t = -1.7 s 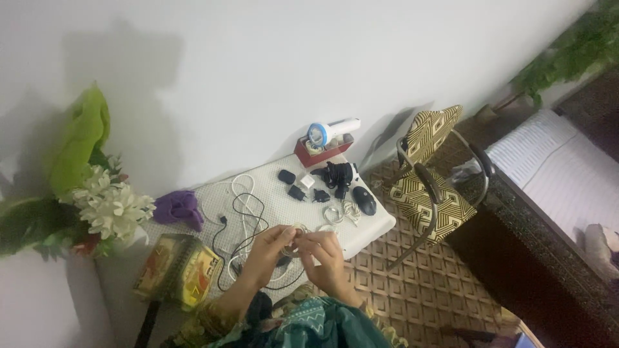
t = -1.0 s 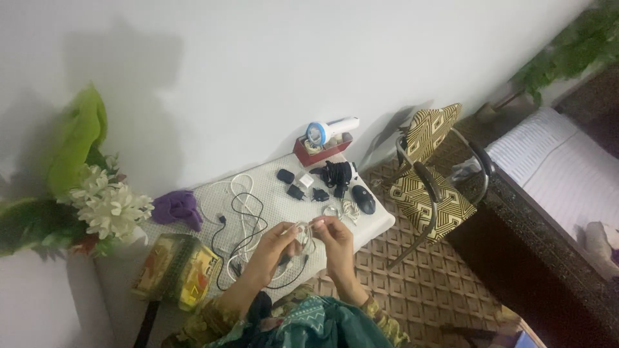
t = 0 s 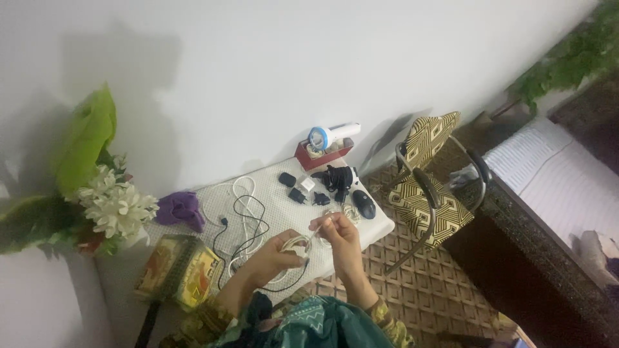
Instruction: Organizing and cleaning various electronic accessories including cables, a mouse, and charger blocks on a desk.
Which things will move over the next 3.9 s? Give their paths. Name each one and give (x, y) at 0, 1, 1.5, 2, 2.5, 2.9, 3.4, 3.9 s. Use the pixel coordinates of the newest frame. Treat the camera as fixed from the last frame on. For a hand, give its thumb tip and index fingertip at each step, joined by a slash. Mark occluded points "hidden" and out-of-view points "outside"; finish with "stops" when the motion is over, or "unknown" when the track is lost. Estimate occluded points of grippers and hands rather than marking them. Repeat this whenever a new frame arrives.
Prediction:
white charging cable: (300, 247) (313, 235) (312, 239) (319, 238) (318, 232) (319, 231) (320, 231) (322, 238)
left hand: (304, 261)/(306, 248) (312, 248)/(312, 228) (305, 225)/(310, 233) (309, 224)/(310, 237) (311, 216)/(316, 229) (313, 222)/(314, 224) (314, 223)/(314, 220) (319, 232)/(317, 220)
right hand: (326, 220)/(321, 224) (323, 220)/(324, 223) (321, 219)/(320, 222) (325, 214)/(323, 211) (318, 222)/(315, 218) (320, 218)/(317, 216) (324, 214)/(322, 211) (320, 224)/(319, 218)

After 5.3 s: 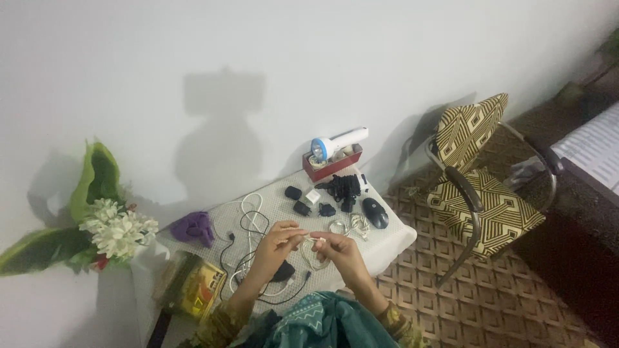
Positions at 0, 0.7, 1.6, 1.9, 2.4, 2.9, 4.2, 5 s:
white charging cable: (313, 252) (319, 247) (312, 247) (307, 249) (304, 246) (298, 246) (304, 241) (303, 242)
left hand: (300, 237)/(306, 232) (302, 245)/(303, 239) (303, 255)/(298, 241) (303, 255)/(296, 240) (296, 253)/(292, 238) (291, 255)/(287, 240) (288, 239)/(290, 232) (284, 230)/(294, 227)
right hand: (318, 243)/(312, 235) (323, 239)/(316, 231) (314, 240)/(308, 233) (312, 241)/(306, 233) (303, 258)/(301, 231) (300, 257)/(298, 234) (315, 242)/(312, 224) (315, 245)/(311, 228)

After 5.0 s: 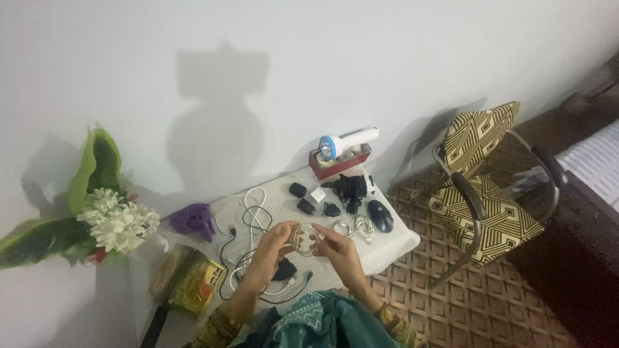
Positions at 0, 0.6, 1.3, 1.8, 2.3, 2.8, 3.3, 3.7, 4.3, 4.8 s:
white charging cable: (306, 240) (308, 243) (304, 247) (310, 242) (311, 242) (310, 242) (310, 251) (312, 248) (314, 250) (316, 238)
left hand: (288, 227)/(297, 224) (293, 233)/(297, 234) (295, 232)/(294, 236) (298, 234)/(300, 235) (301, 238)/(302, 238) (295, 235)/(303, 238) (307, 241)/(307, 234) (305, 238)/(305, 229) (307, 244)/(305, 235) (300, 235)/(303, 229)
right hand: (317, 243)/(314, 225) (318, 243)/(314, 226) (317, 248)/(312, 228) (321, 242)/(319, 226) (321, 242)/(319, 225) (324, 239)/(319, 225) (315, 248)/(312, 231) (322, 242)/(320, 231) (322, 241)/(320, 229) (327, 238)/(318, 239)

